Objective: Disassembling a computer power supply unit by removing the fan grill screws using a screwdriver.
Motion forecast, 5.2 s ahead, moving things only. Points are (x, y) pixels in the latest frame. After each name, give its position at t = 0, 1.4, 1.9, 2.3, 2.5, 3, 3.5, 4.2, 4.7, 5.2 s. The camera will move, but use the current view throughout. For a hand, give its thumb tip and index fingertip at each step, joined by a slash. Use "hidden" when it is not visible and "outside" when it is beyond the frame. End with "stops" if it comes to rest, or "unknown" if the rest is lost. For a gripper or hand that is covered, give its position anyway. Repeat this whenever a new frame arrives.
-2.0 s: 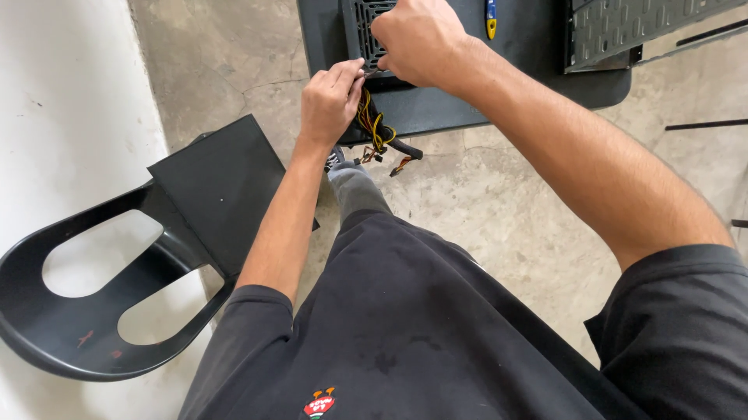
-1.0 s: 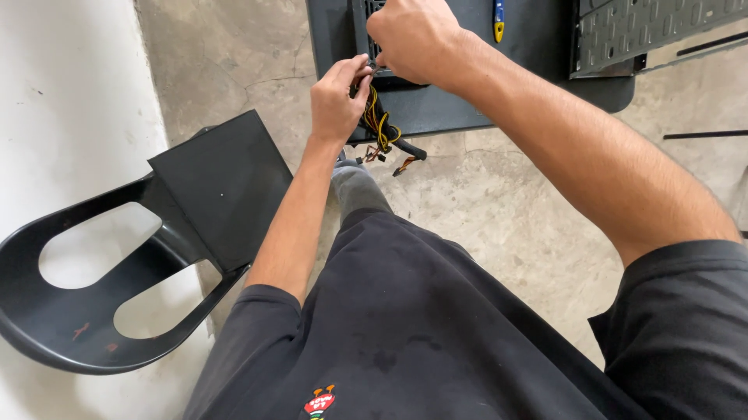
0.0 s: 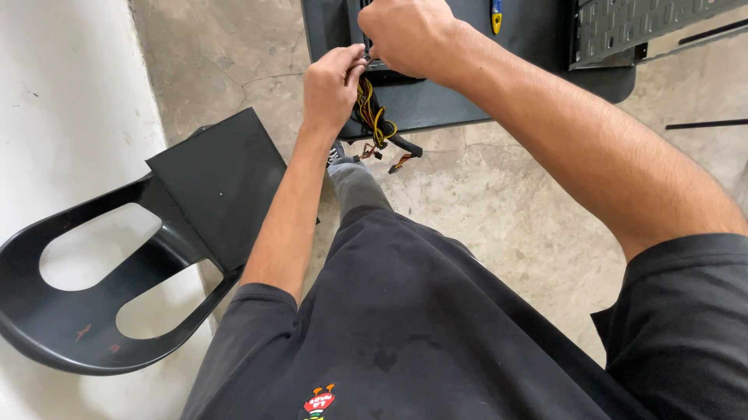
black power supply unit with cables: (376, 52) (385, 72) (383, 78) (389, 76) (392, 74) (406, 35) (421, 11) (388, 19) (421, 3) (425, 8)
left hand: (360, 66)/(364, 47) (371, 57)/(363, 63) (357, 59)/(344, 67) (374, 58)/(360, 63) (375, 67)/(361, 63) (362, 62)/(359, 64) (359, 60)/(358, 65) (375, 72)/(374, 54) (361, 59)/(343, 70) (361, 64)/(350, 71)

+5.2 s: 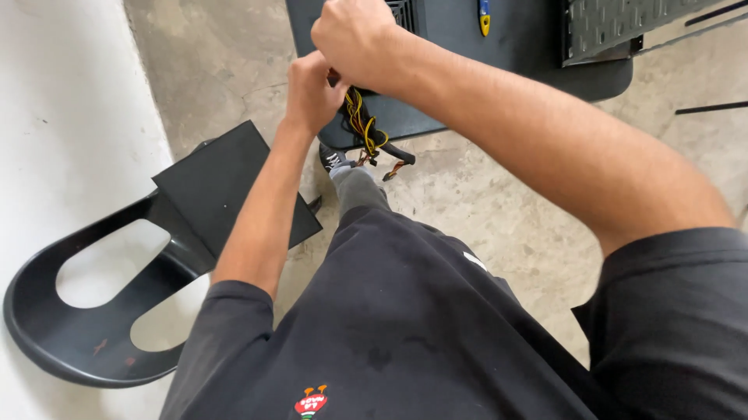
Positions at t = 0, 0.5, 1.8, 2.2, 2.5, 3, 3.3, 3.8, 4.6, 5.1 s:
black power supply unit with cables: (404, 19) (396, 31) (388, 43) stops
yellow-handled screwdriver: hidden hidden (482, 159) (483, 151) (490, 125) (534, 106) (527, 119) (501, 109) (469, 78) (466, 85)
small silver screw: hidden hidden hidden hidden hidden (462, 49) (455, 62) (440, 78) (429, 66) hidden
left hand: (346, 78)/(335, 85) (345, 75)/(332, 85) outside outside outside (454, 47)/(456, 23) (451, 64)/(452, 40) (441, 76)/(439, 57) (425, 83)/(436, 59) (419, 84)/(436, 46)
right hand: (345, 57)/(337, 55) (350, 61)/(351, 74) (482, 165)/(478, 165) (484, 159)/(479, 159) (491, 135)/(496, 121) (536, 122)/(543, 96) (532, 133)/(536, 112) (513, 116)/(509, 97) (474, 79)/(472, 71) (471, 84)/(468, 74)

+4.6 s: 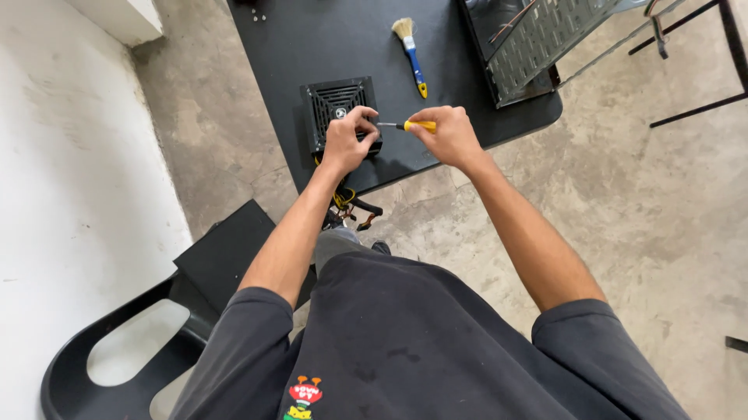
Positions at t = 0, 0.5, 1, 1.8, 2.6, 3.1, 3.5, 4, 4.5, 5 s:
yellow-handled screwdriver: (407, 126) (404, 132) (400, 128) (397, 125) (395, 125) (384, 128) stops
left hand: (377, 137)/(380, 117) (373, 139)/(375, 108) (375, 139)/(380, 111) (374, 140)/(372, 111) (377, 140)/(370, 106) (377, 138)/(373, 103) (375, 140)/(377, 105) (378, 136)/(381, 133) (379, 133)/(382, 131) (383, 136)/(375, 136)
right hand: (410, 126)/(408, 121) (407, 130)/(404, 124) (400, 129)/(399, 123) (396, 124)/(394, 116) (395, 123)/(397, 124) (393, 119)/(402, 128) (389, 117)/(394, 125) (392, 113)/(388, 115) (379, 108)/(377, 103) (392, 113)/(388, 116)

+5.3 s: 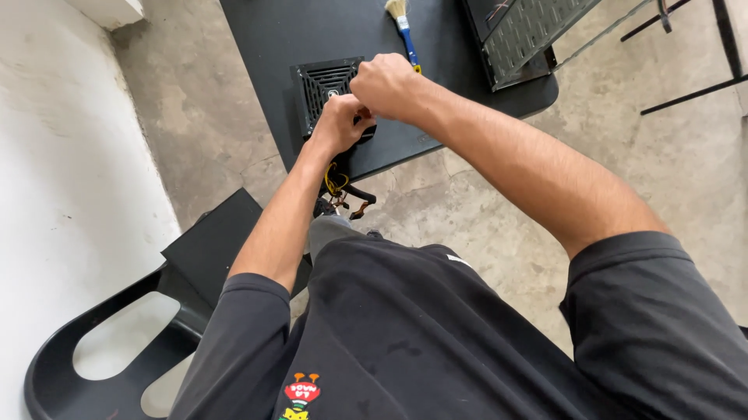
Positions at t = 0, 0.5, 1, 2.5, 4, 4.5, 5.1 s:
yellow-handled screwdriver: (376, 101) (378, 105) (372, 103) hidden hidden hidden (354, 72)
left hand: (370, 124)/(364, 120) (377, 120)/(372, 114) (373, 116)/(374, 107) (375, 121)/(369, 116) (368, 111)/(367, 116) (369, 114)/(365, 119) (371, 113)/(367, 98)
right hand: (372, 107)/(377, 101) (378, 98)/(393, 94) (377, 93)/(380, 90) (376, 99)/(380, 100) (369, 99)/(374, 97) (379, 102)/(383, 108) (371, 91)/(382, 78)

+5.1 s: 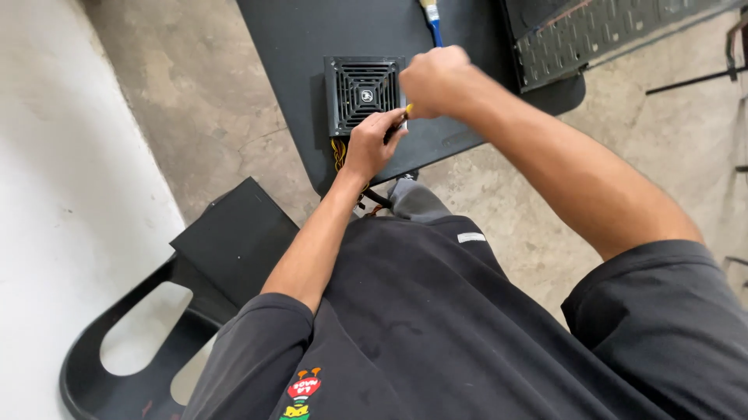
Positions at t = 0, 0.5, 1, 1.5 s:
black power supply unit with cables: (366, 96) (364, 100) (327, 91) (263, 28)
yellow-handled screwdriver: (407, 111) (423, 78) (369, 52) (369, 52)
left hand: (404, 129)/(402, 113) (357, 157)/(325, 133) (305, 159)/(286, 128) (276, 92)/(239, 56)
right hand: (408, 108)/(417, 91) (423, 106)/(423, 83) (349, 84)/(349, 59) (296, 38)/outside

